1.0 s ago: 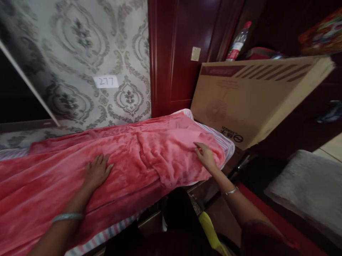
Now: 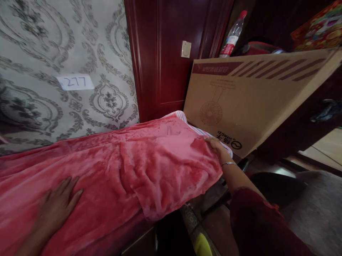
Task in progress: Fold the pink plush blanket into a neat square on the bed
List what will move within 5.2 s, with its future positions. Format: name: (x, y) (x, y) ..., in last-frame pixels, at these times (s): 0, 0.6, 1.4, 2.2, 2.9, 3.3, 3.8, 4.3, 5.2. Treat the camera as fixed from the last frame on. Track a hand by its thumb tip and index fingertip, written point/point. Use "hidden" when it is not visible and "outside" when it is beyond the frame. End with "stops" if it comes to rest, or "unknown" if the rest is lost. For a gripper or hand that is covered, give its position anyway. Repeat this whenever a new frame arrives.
pink plush blanket: (104, 181) (40, 233) (111, 177) (145, 169) (158, 175) (161, 172) (170, 169) (188, 139) (179, 145)
left hand: (76, 194)/(80, 174) (78, 189)/(79, 179) (75, 192)/(79, 176) (179, 131)/(183, 116) (174, 122)/(178, 118) (172, 119)/(175, 114) (167, 80)/(165, 77) (183, 88)/(185, 87) (179, 119)/(181, 117)
right hand: (203, 136)/(205, 140) (239, 79)/(235, 83) (202, 108)/(202, 103) (185, 133)/(178, 125) (217, 161)/(217, 157) (221, 161)/(221, 163) (254, 145)/(253, 143) (246, 129)/(248, 128) (225, 143)/(226, 143)

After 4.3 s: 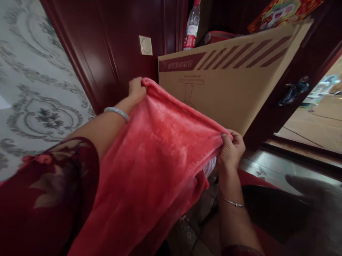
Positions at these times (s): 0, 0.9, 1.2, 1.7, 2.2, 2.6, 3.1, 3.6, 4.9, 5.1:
pink plush blanket: (136, 178) (145, 181) (128, 187) (108, 211) (113, 201) (115, 195) (104, 186) (98, 196) (117, 189) (135, 179)
left hand: (147, 92)/(148, 91) (156, 127)/(157, 124) (139, 137)/(139, 138) (119, 152)/(117, 156) (122, 147)/(119, 150) (124, 145)/(118, 150) (172, 187)/(173, 177) (171, 183)/(173, 182) (150, 140)/(151, 138) (155, 131)/(154, 133)
right hand: (223, 134)/(224, 132) (206, 148)/(207, 147) (207, 149)/(207, 147) (207, 151)/(208, 149) (210, 151)/(210, 148) (210, 150)/(210, 147) (207, 149)/(207, 146) (205, 147)/(204, 148) (206, 147)/(206, 149) (210, 148)/(207, 149)

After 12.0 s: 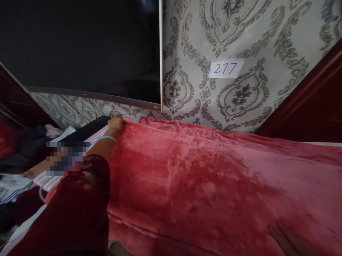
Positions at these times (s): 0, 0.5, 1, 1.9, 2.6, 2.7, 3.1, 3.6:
pink plush blanket: (214, 185) (221, 199) (237, 232) stops
left hand: (124, 124)/(122, 120) (133, 126)/(133, 122) (143, 159)/(142, 147) (168, 219)/(172, 200) (191, 227)/(193, 215) (197, 224)/(200, 206) (203, 219)/(209, 195) (198, 215)/(199, 193)

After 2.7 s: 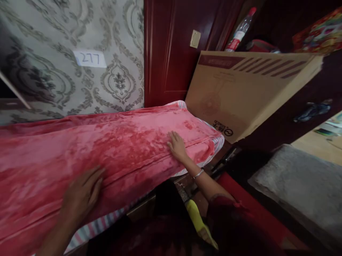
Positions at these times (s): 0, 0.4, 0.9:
left hand: (99, 181)/(106, 171) (111, 178)/(114, 161) (109, 178)/(110, 166)
right hand: (168, 142)/(168, 134) (182, 138)/(183, 134) (195, 136)/(198, 132)

